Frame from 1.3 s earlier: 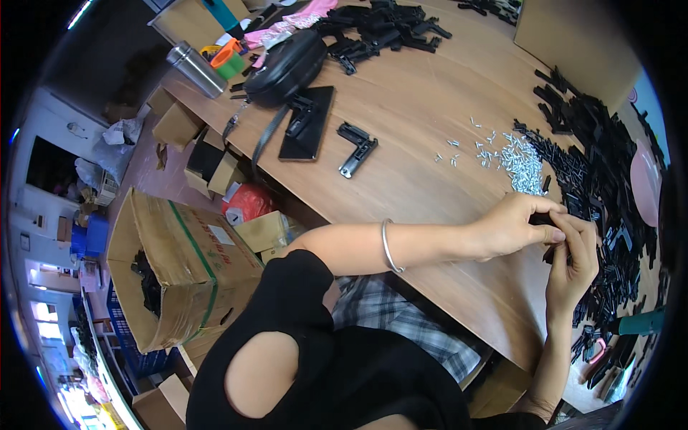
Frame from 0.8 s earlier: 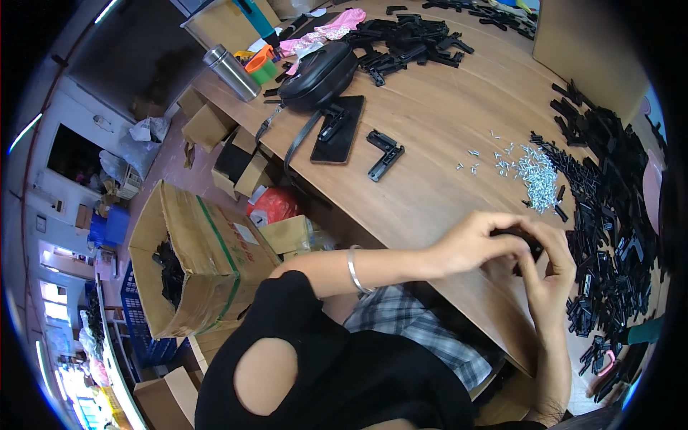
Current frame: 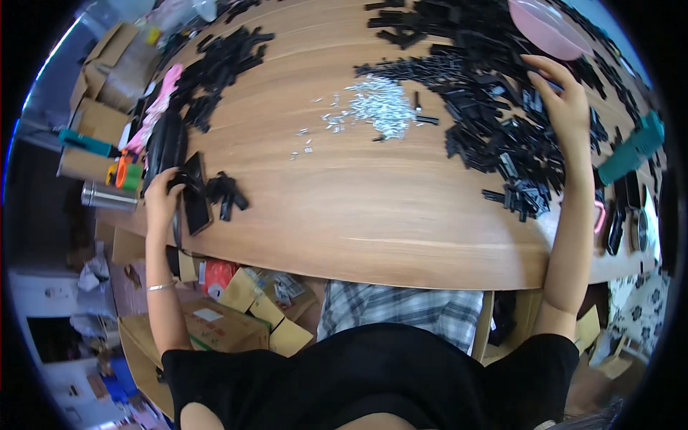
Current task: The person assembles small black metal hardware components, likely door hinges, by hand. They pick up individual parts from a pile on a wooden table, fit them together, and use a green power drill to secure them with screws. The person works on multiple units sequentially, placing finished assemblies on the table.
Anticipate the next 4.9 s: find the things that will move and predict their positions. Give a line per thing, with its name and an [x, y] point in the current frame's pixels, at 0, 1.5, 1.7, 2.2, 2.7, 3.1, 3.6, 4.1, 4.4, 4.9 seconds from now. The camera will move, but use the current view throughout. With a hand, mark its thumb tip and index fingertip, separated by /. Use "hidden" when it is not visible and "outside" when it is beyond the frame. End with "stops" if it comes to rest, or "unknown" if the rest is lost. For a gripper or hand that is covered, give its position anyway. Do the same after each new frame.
black L-shaped housing: [183, 178] [446, 153] [443, 151] [426, 140] [391, 135] [270, 183] [263, 183] stops
black L-shaped housing: hidden hidden hidden hidden hidden hidden hidden [236, 91] [434, 128] [416, 155]
small black channel insert: hidden hidden hidden [464, 92] [454, 101] [460, 120] [455, 118] [447, 111] [449, 102] [417, 153]
left hand: [177, 185]/[174, 166] [420, 160]/[421, 151] [423, 161]/[422, 150] [417, 147]/[423, 130] [379, 144]/[383, 124] [254, 170]/[251, 148] [210, 112]/[198, 111] [227, 77]/[229, 66] [405, 124]/[403, 107] [415, 161]/[425, 130]
right hand: [532, 75]/[526, 58] [547, 148]/[542, 135] [542, 118]/[542, 109] [479, 105]/[475, 90] [472, 109]/[466, 101] [470, 119]/[469, 114] [468, 125]/[466, 117] [461, 120]/[459, 112] [463, 110]/[461, 97] [432, 154]/[429, 144]

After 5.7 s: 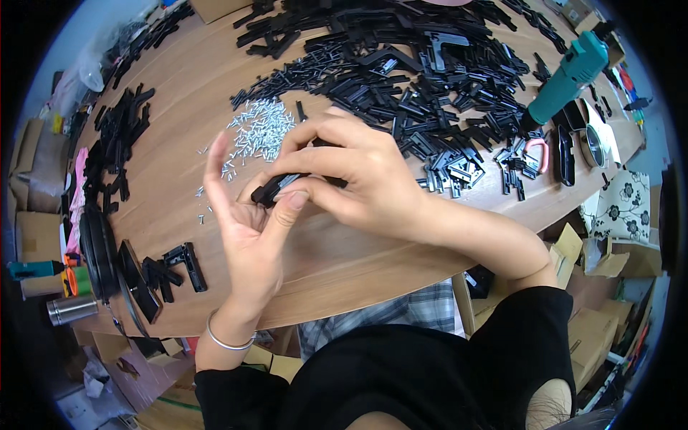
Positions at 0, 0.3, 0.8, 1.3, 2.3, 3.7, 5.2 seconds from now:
black L-shaped housing: [282, 186] [291, 191] [192, 248] [183, 248] stops
black L-shaped housing: hidden hidden hidden hidden [204, 115] [309, 158] [287, 183]
small black channel insert: hidden hidden hidden hidden [383, 49] [305, 163] hidden
left hand: [302, 193]/[271, 139] [304, 191]/[286, 144] [186, 232]/[178, 233] [126, 195]/[125, 186] [176, 111]/[194, 106] [324, 172]/[314, 134] [245, 187]/[250, 166]
right hand: [299, 186]/[282, 167] [299, 188]/[287, 170] [462, 89]/[459, 83] [474, 76]/[476, 76] [405, 50]/[397, 39] [327, 158]/[321, 151] [314, 139]/[308, 120]

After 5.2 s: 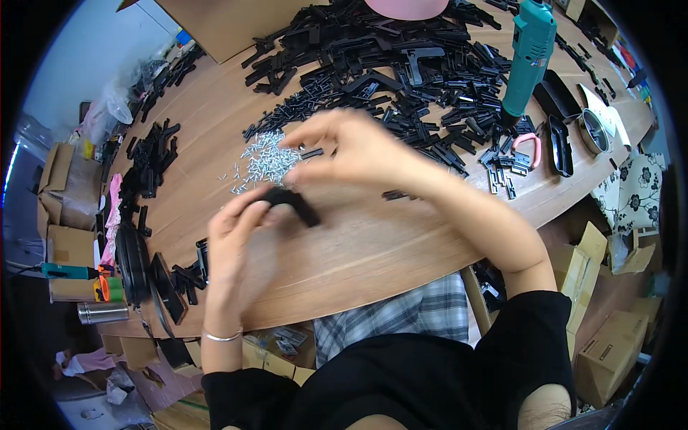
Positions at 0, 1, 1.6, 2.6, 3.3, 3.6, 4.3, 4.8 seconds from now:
black L-shaped housing: [288, 201] [182, 251] stops
black L-shaped housing: hidden hidden [140, 210] [286, 195] [296, 190] [298, 205] [356, 214] [336, 184]
small black channel insert: hidden hidden [377, 74] [291, 199] [288, 197] hidden hidden hidden
left hand: [253, 205]/[258, 188] [145, 223]/[141, 222] [136, 218]/[129, 213] [286, 212]/[291, 171] [300, 204]/[286, 172] [308, 213]/[295, 174] [337, 218]/[334, 202] [316, 199]/[317, 177]
right hand: [301, 163]/[296, 147] [420, 97]/[418, 89] [388, 76]/[387, 66] [310, 190]/[293, 186] [298, 191]/[287, 182] [306, 208]/[287, 192] [255, 126]/[245, 123] [278, 89]/[277, 84]

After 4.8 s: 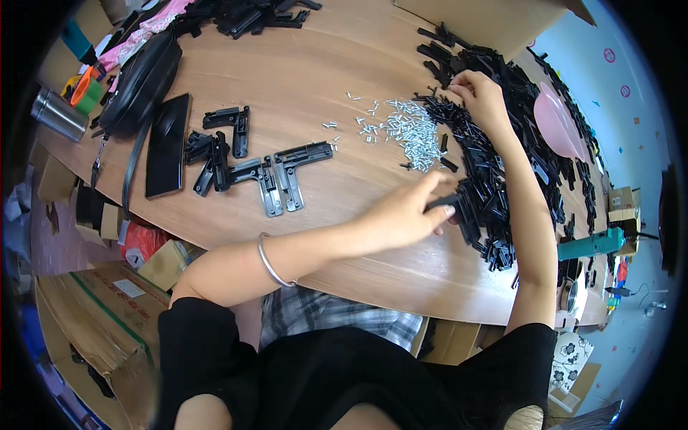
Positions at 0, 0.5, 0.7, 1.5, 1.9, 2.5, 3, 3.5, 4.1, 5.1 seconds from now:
black L-shaped housing: [290, 162] [290, 162] [290, 162] [290, 162] [290, 162] [290, 162] [290, 162] [306, 150] [406, 277] [423, 305]
black L-shaped housing: [460, 207] [454, 233] [438, 279] [435, 326] [427, 351] [411, 338] [401, 255] [392, 256] stops
small black pin: [446, 87] [496, 250] [464, 298] hidden hidden hidden hidden hidden hidden hidden
small black pin: hidden hidden hidden hidden hidden hidden hidden [444, 99] [493, 266] [429, 313]
left hand: [451, 209]/[451, 189] [455, 244]/[452, 219] [435, 293]/[442, 262] [433, 337]/[442, 309] [436, 360]/[437, 329] [411, 341]/[414, 314] [388, 245]/[382, 225] [300, 161]/[292, 133] [413, 294]/[412, 265] [427, 327]/[433, 300]
right hand: [453, 89]/[454, 84] [507, 254]/[506, 245] [467, 297]/[476, 290] [431, 329]/[458, 332] [443, 347]/[438, 337] [418, 304]/[415, 297] [414, 94]/[415, 88] [457, 94]/[446, 93] [491, 272]/[492, 267] [435, 312]/[445, 311]

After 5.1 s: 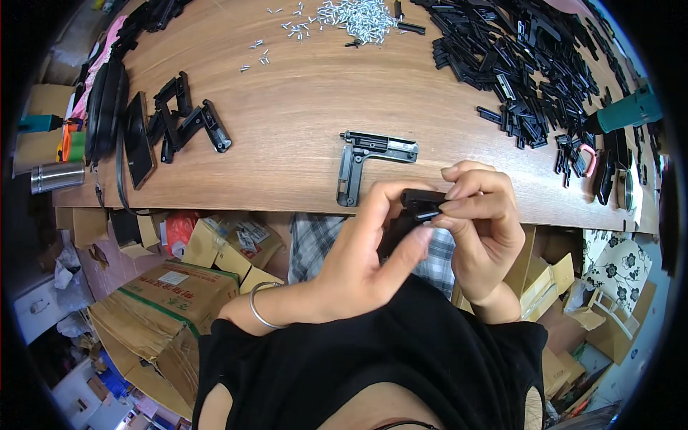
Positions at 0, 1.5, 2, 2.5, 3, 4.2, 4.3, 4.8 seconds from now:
black L-shaped housing: [205, 116] [205, 116] [208, 123] [344, 154] [423, 197] [207, 143] [228, 141] [240, 139]
black L-shaped housing: [417, 204] [294, 133] stops
small black pin: hidden hidden outside [499, 154] [434, 211] hidden hidden hidden
left hand: [428, 237]/[430, 195] [250, 126]/[248, 109] [199, 136]/[184, 101] [332, 161]/[335, 119] [427, 225]/[431, 176] [207, 144]/[199, 132] [224, 142]/[217, 134] [172, 105]/[173, 70]
right hand: [437, 213]/[450, 209] outside outside [513, 149]/[507, 128] [439, 218]/[452, 207] outside outside outside

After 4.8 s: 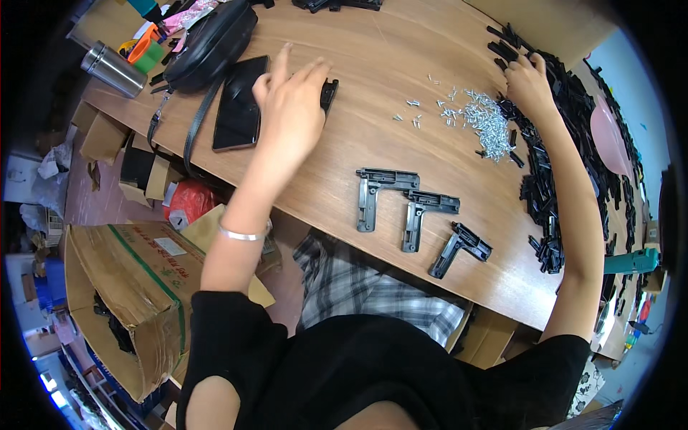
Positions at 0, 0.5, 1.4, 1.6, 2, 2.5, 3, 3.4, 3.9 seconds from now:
black L-shaped housing: [303, 121] [303, 121] [303, 121] [303, 121] [303, 121] [303, 121] [303, 121] [303, 121] [384, 150]
black L-shaped housing: [328, 92] [346, 58] [501, 284] [509, 294] [515, 323] [533, 298] [532, 269] [519, 278] [519, 278]
small black pin: hidden [532, 177] [490, 292] [498, 302] hidden hidden hidden hidden hidden
small black pin: hidden hidden hidden hidden hidden hidden hidden [554, 142] [507, 217]
left hand: [310, 97]/[333, 68] [341, 67]/[341, 50] [489, 305]/[503, 272] [494, 310]/[505, 279] [496, 332]/[513, 296] [511, 297]/[518, 283] [513, 259]/[516, 242] [390, 152]/[418, 105] [391, 169]/[389, 133]
right hand: [514, 82]/[515, 78] [539, 186]/[528, 176] [492, 302]/[507, 293] [495, 307]/[513, 299] [508, 319]/[509, 299] [565, 219]/[566, 209] [540, 134]/[540, 127] [559, 148]/[559, 138] [513, 233]/[512, 220]

